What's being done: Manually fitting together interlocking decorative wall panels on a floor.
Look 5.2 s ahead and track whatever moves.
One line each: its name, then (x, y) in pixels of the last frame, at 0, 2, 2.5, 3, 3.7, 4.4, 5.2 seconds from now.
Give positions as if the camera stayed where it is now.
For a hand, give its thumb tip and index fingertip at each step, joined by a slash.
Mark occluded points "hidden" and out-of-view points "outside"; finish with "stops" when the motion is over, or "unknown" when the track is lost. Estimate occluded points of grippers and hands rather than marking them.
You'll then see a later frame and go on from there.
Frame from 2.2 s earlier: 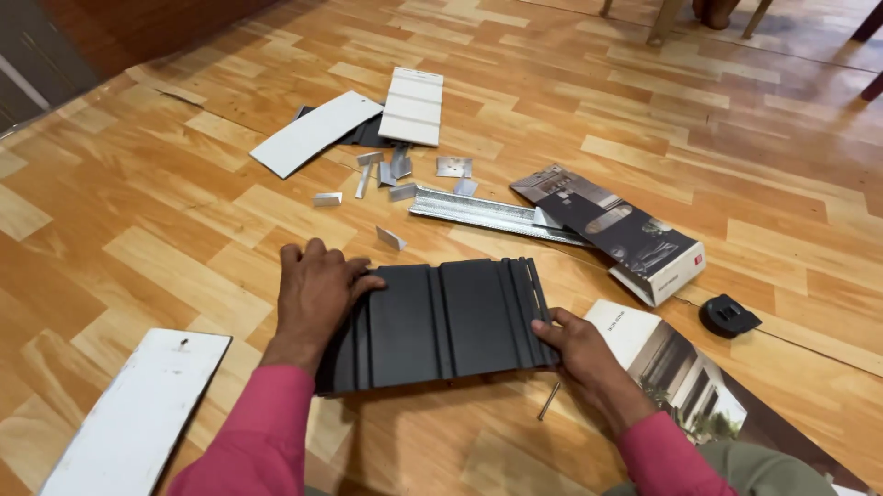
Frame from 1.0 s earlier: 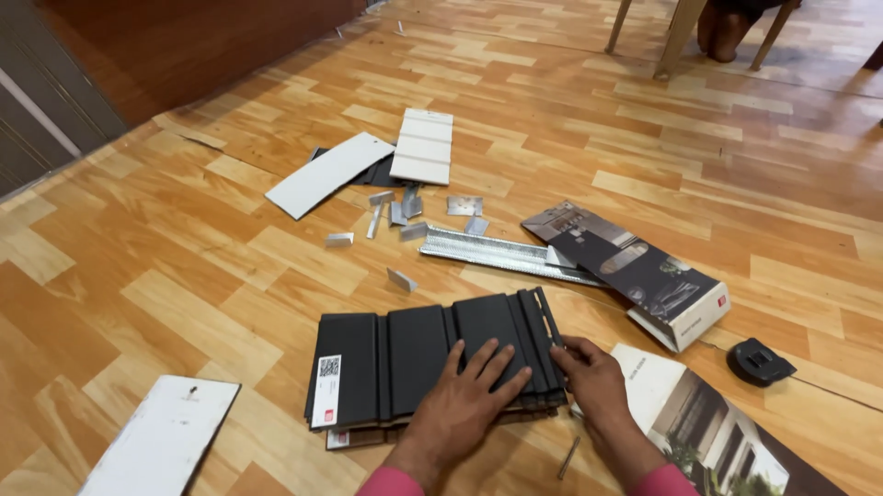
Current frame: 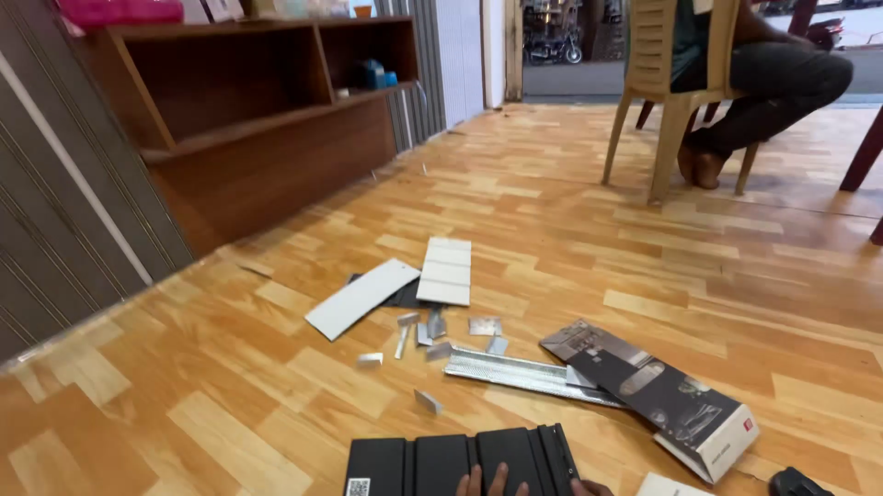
black ribbed wall panel: (462, 471) hidden hidden hidden hidden outside outside
grey wood-grain wall panel: (400, 293) (400, 293) (363, 247) (354, 252) (361, 267) (356, 310) (692, 486)
white ribbed wall panel: (446, 271) (446, 271) (446, 271) (402, 240) (414, 256) (428, 314) outside
right hand: (574, 474)/(560, 471) (452, 289)/(444, 273) (402, 287)/(399, 281) (412, 297)/(426, 274) (430, 300)/(432, 290) (490, 322)/(489, 313) outside/(739, 490)

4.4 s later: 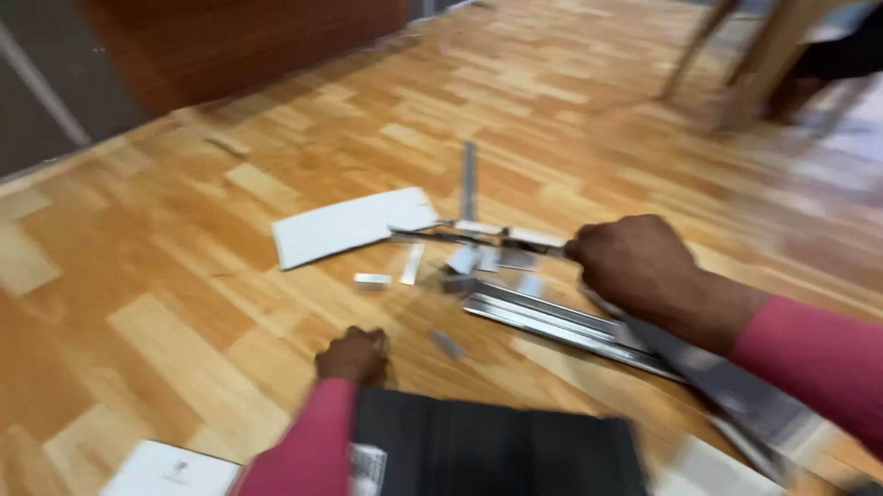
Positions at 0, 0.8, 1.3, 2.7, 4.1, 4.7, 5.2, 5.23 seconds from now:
grey wood-grain wall panel: (462, 238) (810, 447) (771, 476) (514, 465) (525, 463) (514, 473) (515, 456) (513, 452)
white ribbed wall panel: (517, 237) outside (813, 454) (820, 495) (820, 495) (820, 495) (772, 455) (768, 450)
left hand: (376, 327)/(379, 312) outside/(726, 462) outside outside/(468, 488) outside (632, 490)/(623, 435) (629, 483)/(624, 436) (634, 483)/(628, 437)
right hand: (578, 254)/(577, 242) outside outside (626, 474)/(650, 432) (634, 492)/(658, 437) outside/(659, 446) outside outside

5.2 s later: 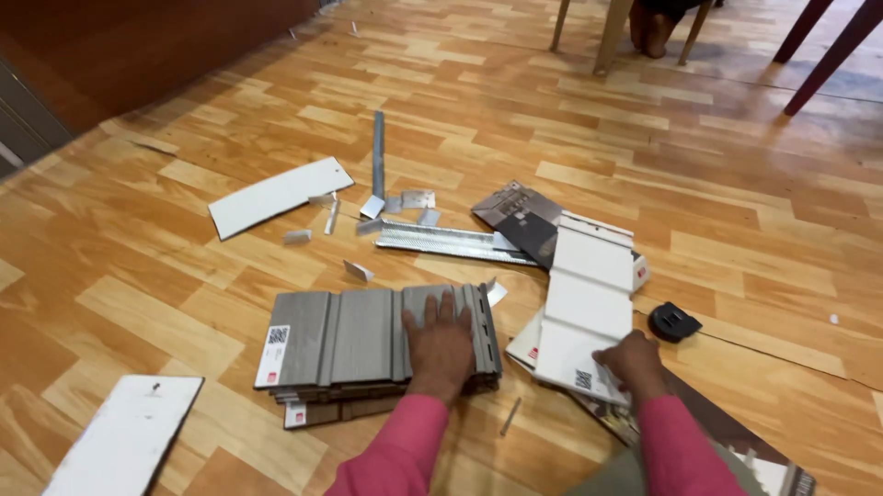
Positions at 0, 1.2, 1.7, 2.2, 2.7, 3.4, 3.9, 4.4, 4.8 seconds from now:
grey wood-grain wall panel: (375, 338) (319, 345) (319, 345) hidden hidden hidden hidden hidden hidden
white ribbed wall panel: (588, 306) (402, 304) (356, 344) (377, 342) (380, 343) (377, 343) (371, 345) (371, 354) (380, 346)
left hand: (468, 339)/(466, 311) (416, 390)/(395, 348) (349, 280)/(332, 302) (382, 287)/(362, 301) (384, 289)/(364, 296) (486, 350)/(471, 300) (487, 361)/(476, 299) (484, 367)/(477, 300) (479, 366)/(473, 296)
right hand: (599, 356)/(630, 353) (493, 298)/(490, 280) (520, 335)/(505, 344) (492, 344)/(502, 330) (492, 346)/(501, 321) (493, 345)/(502, 318) (501, 345)/(504, 325) (604, 339)/(604, 332) (510, 340)/(512, 338)

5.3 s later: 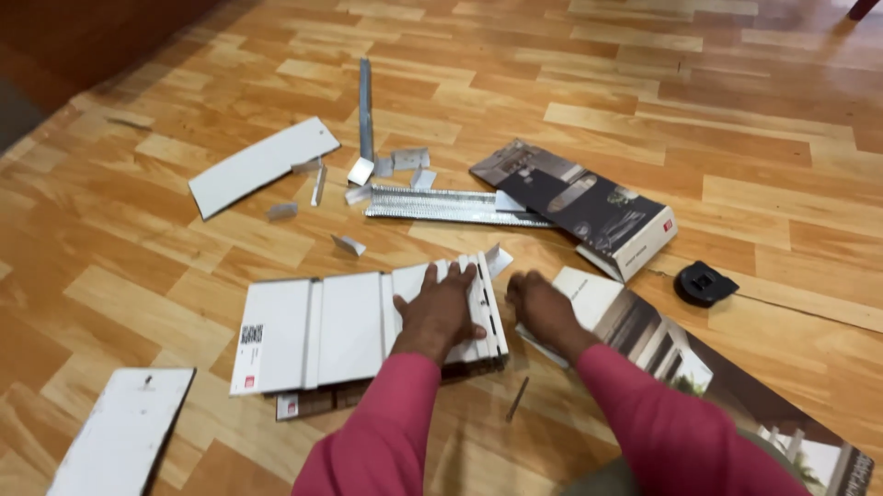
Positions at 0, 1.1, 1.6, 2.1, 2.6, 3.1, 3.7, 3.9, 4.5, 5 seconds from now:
right hand: (511, 307)/(518, 299) (471, 307)/(466, 283) (482, 299)/(482, 294) (499, 304)/(498, 297) (498, 303)/(496, 297) (513, 293)/(512, 286) (488, 297)/(490, 293) (489, 300)/(485, 294) (484, 312)/(487, 307) (484, 312)/(481, 305)

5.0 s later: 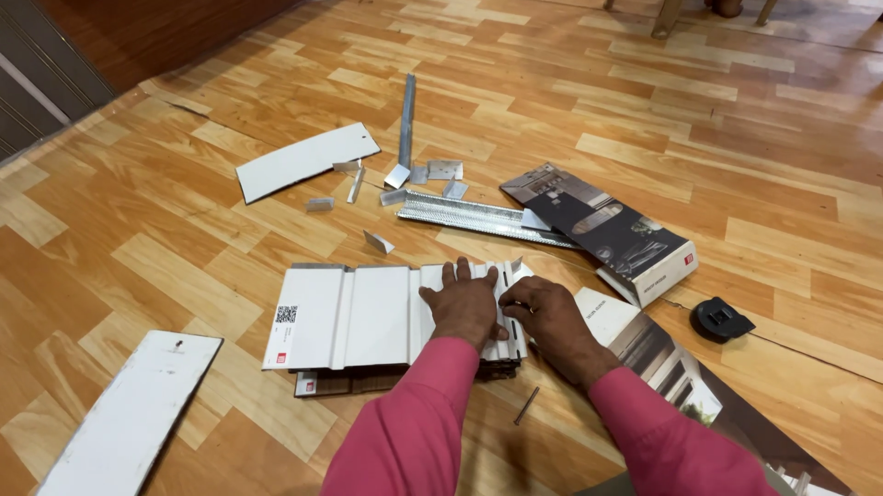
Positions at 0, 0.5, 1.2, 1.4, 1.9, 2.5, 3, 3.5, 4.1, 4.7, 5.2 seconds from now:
left hand: (502, 345)/(494, 268) (504, 346)/(494, 269) (502, 341)/(497, 269) (501, 331)/(499, 270) (506, 340)/(499, 271) (504, 340)/(497, 267) (501, 342)/(496, 267) (501, 333)/(495, 268) (499, 332)/(495, 269) (498, 324)/(495, 269) (500, 339)/(494, 270)
right hand: (506, 312)/(503, 305) (508, 309)/(506, 303) (516, 310)/(509, 309) (512, 309)/(513, 305) (520, 314)/(516, 309) (511, 313)/(522, 309) (508, 307)/(519, 307) (518, 315)/(512, 307) stops

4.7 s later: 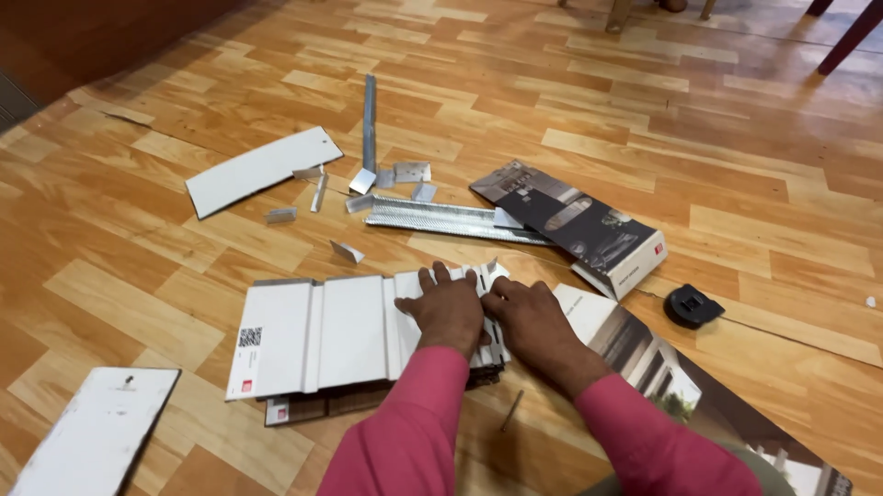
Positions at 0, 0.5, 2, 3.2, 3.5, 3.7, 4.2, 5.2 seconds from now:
white ribbed wall panel: (363, 332) (362, 330) (363, 328) (364, 327) (361, 326) (362, 328) (360, 328) (383, 288)
stack of brown wall panels: (331, 404) (331, 404) (331, 404) (331, 404) (331, 404) (331, 404) (331, 404) (387, 376)
left hand: (475, 324)/(468, 267) (478, 339)/(468, 269) (479, 346)/(469, 269) (477, 345)/(469, 268) (475, 344)/(466, 269) (474, 345)/(467, 268) (477, 344)/(465, 269) (283, 273)/(249, 298)
right hand: (495, 314)/(486, 306) (491, 312)/(482, 306) (481, 312)/(490, 307) (487, 310)/(483, 300) (480, 309)/(492, 304) (488, 308)/(484, 304) (486, 316)/(484, 304) (461, 260)/(491, 248)

